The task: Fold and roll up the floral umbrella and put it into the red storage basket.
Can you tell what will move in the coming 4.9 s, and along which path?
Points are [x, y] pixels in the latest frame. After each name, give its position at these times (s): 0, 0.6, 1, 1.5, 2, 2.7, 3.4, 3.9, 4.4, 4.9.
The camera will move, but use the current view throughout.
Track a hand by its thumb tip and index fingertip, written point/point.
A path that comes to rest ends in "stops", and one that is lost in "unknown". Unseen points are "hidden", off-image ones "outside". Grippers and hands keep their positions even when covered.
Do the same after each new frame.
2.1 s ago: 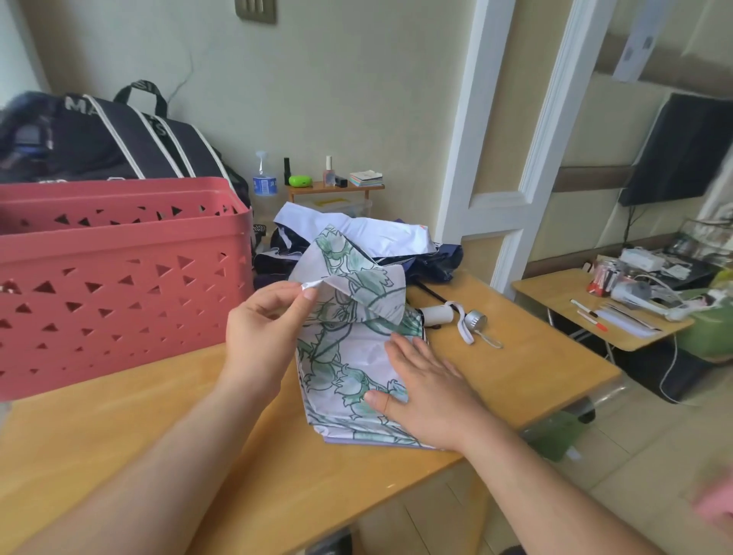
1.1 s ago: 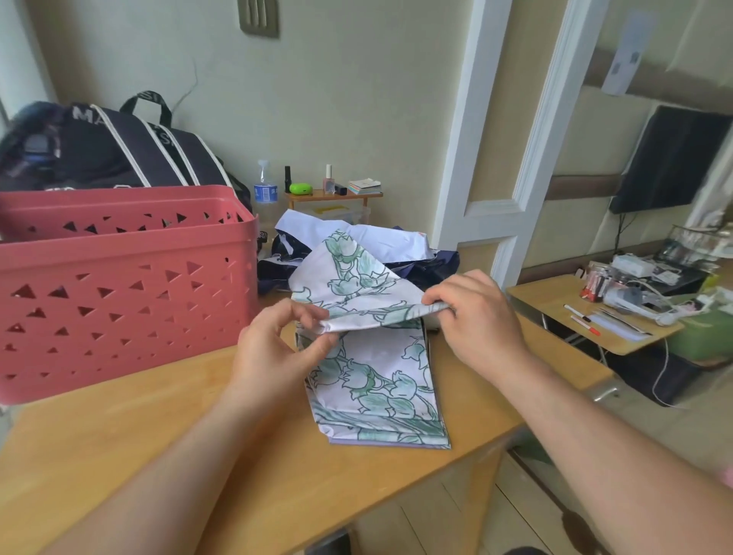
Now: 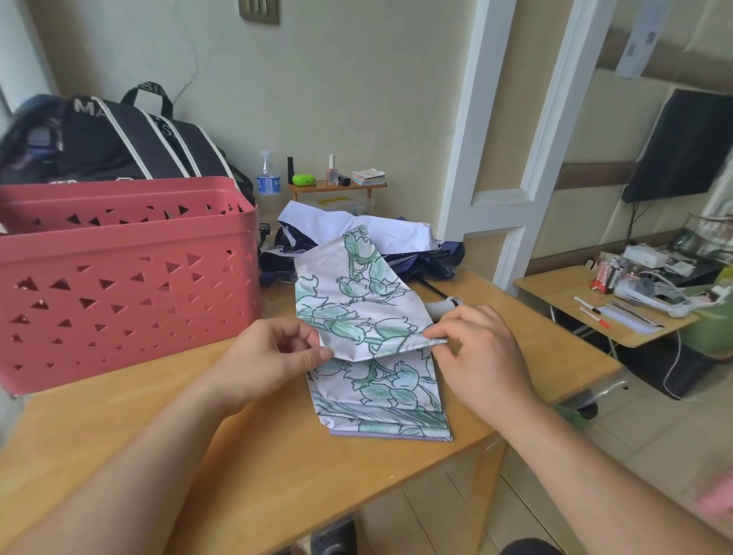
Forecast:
left hand: [334, 352]/[320, 350] [329, 374]/[321, 377] [382, 324]/[390, 302] [407, 380]/[396, 329] [407, 384]/[402, 346] [374, 405]/[357, 353] [360, 353]/[343, 351] [354, 371]/[351, 361] [338, 250]/[317, 230] [335, 250]/[326, 229]
right hand: [440, 347]/[427, 338] [448, 358]/[432, 352] [427, 401]/[419, 405] [427, 344]/[423, 326] [428, 324]/[418, 319] [400, 373]/[406, 345] [375, 386]/[383, 344] [376, 386]/[377, 345] stops

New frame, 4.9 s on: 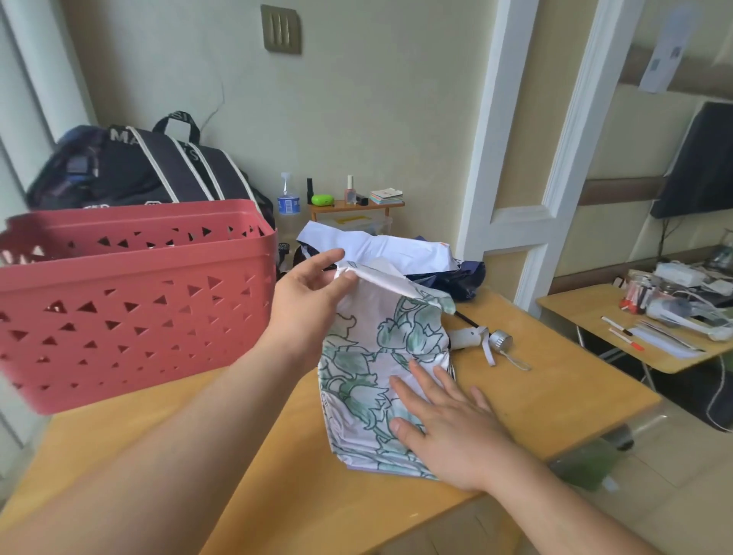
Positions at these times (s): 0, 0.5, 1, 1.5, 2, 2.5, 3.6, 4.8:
left hand: [353, 273]/[344, 253] [348, 299]/[345, 292] [353, 310]/[349, 303] [359, 341]/[353, 306] [361, 388]/[367, 333] [345, 422]/[339, 414] [352, 416]/[360, 405] [418, 445]/[409, 382]
right hand: [394, 416]/[390, 372] [397, 414]/[394, 371] [381, 359]/[397, 328] [454, 312]/[434, 308] [458, 358]/[439, 351] [437, 435]/[417, 425] [464, 407]/[449, 397] [434, 399]/[427, 363]

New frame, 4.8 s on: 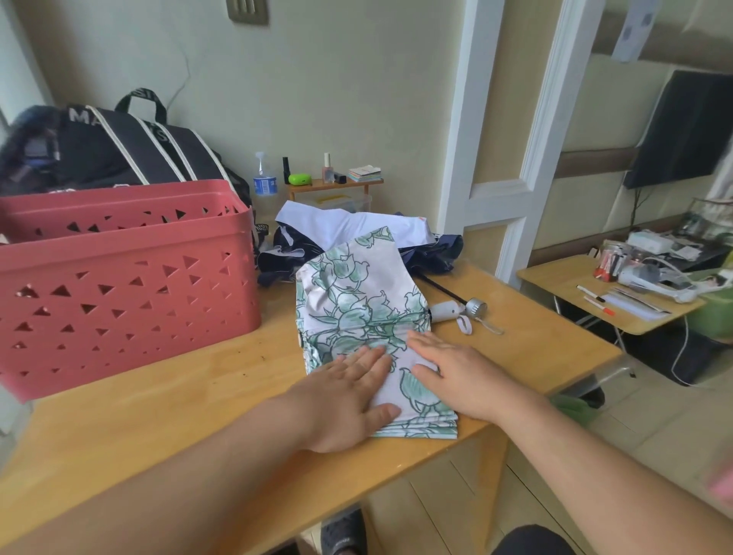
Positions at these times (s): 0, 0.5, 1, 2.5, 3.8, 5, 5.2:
white umbrella with green floral print: [366, 334] [365, 332] [367, 333] [363, 334] [367, 331] [377, 349] [382, 358]
left hand: [397, 406]/[388, 350] [375, 417]/[361, 361] [396, 363]/[401, 322] [328, 254]/[299, 237] [329, 232]/[325, 238] [338, 288]/[337, 288] [345, 353]/[342, 331]
right hand: [413, 364]/[406, 332] [362, 379]/[347, 351] [399, 374]/[398, 339] [376, 377]/[375, 336] [377, 379]/[369, 341] [398, 295]/[412, 251] [446, 295]/[424, 292]

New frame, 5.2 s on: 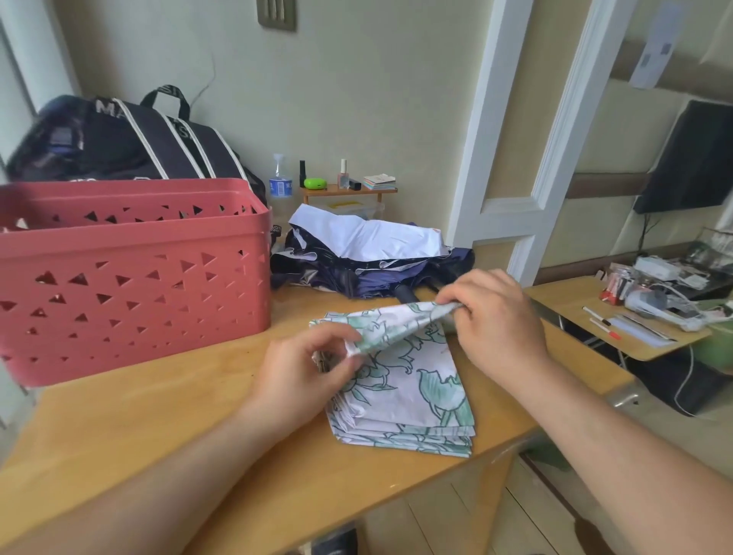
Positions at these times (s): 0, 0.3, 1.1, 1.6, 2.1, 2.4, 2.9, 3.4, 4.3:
white umbrella with green floral print: [395, 368] [398, 373] [402, 377] [393, 367] [382, 371] [383, 370] [384, 357] [382, 363] [377, 351]
left hand: [358, 360]/[357, 338] [345, 388]/[368, 369] [378, 364]/[384, 352] [406, 409]/[402, 372] [348, 427]/[354, 408] [344, 424]/[360, 421] [395, 404]/[399, 376] [373, 423]/[380, 411] [321, 267]/[316, 253]
right hand: [462, 309]/[441, 304] [475, 372]/[462, 367] [460, 417]/[432, 411] [461, 423]/[436, 422] [410, 376]/[411, 363] [394, 397]/[405, 367] [398, 416]/[404, 368] [402, 386]/[393, 367] [401, 387]/[390, 374]

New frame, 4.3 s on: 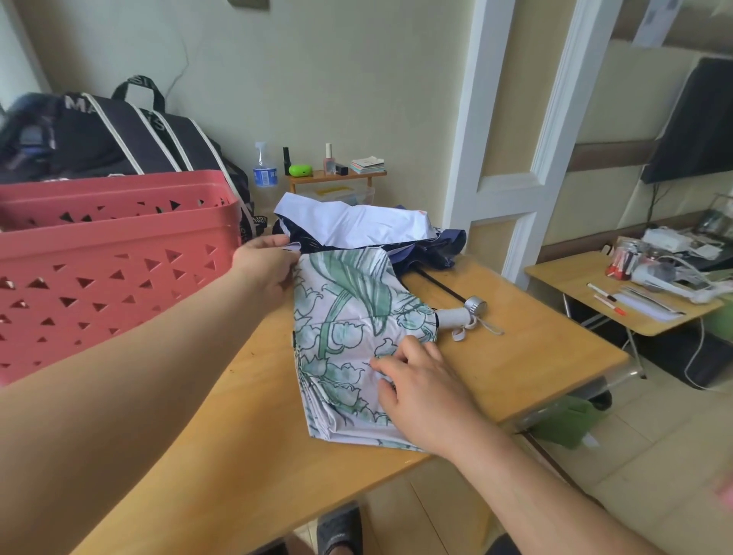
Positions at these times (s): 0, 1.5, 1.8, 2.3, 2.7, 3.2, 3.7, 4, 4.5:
white umbrella with green floral print: [357, 341] [360, 362] [370, 368] [369, 355] [368, 350] [368, 354] [367, 355] [367, 356] [375, 368]
left hand: [298, 257]/[292, 243] [339, 342]/[342, 306] [330, 340]/[330, 334] [315, 317]/[303, 299] [320, 305]/[301, 269] [322, 300]/[298, 256] [298, 284]/[284, 235] [314, 300]/[313, 277] [331, 381]/[333, 353]
right hand: [381, 376]/[371, 364] [370, 379]/[353, 355] [411, 310]/[408, 304] [408, 258]/[406, 237] [403, 301]/[419, 214] [416, 309]/[416, 268] [417, 314]/[411, 280] [414, 309]/[414, 285] [431, 369]/[428, 368]

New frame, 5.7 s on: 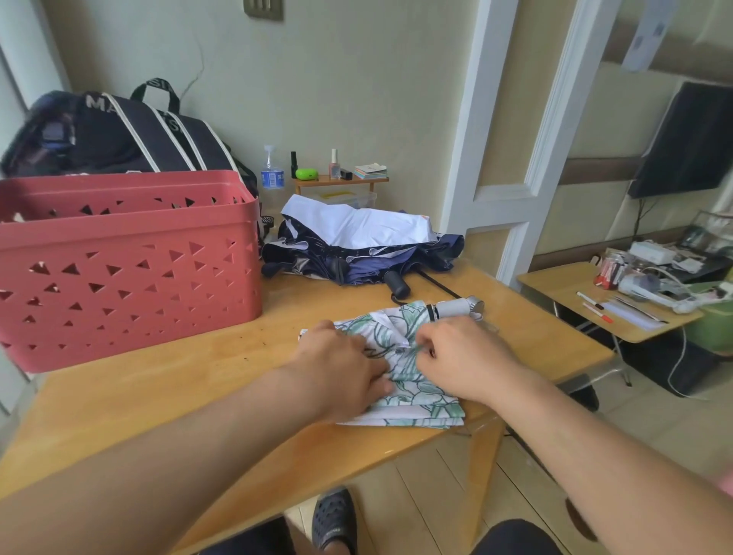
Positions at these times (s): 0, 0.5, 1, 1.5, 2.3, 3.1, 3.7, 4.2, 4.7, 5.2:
white umbrella with green floral print: [395, 360] [380, 364] [381, 367] [382, 370] [381, 366] [383, 364] [382, 370] [377, 376] [380, 376] [382, 372]
left hand: [397, 380]/[384, 364] [362, 387]/[371, 364] [364, 399]/[369, 370] [363, 403]/[372, 370] [363, 403]/[373, 370] [363, 392]/[363, 380] [351, 407]/[358, 400] [343, 418]/[358, 404] [377, 337]/[375, 301] [366, 369]/[338, 343]
right hand: [423, 349]/[420, 351] [393, 357]/[392, 319] [370, 317]/[378, 286] [344, 308]/[350, 309] [424, 287]/[409, 290] [426, 349]/[431, 308] [427, 354]/[421, 343] [350, 340]/[350, 320] [361, 350]/[363, 322] [404, 357]/[399, 311]

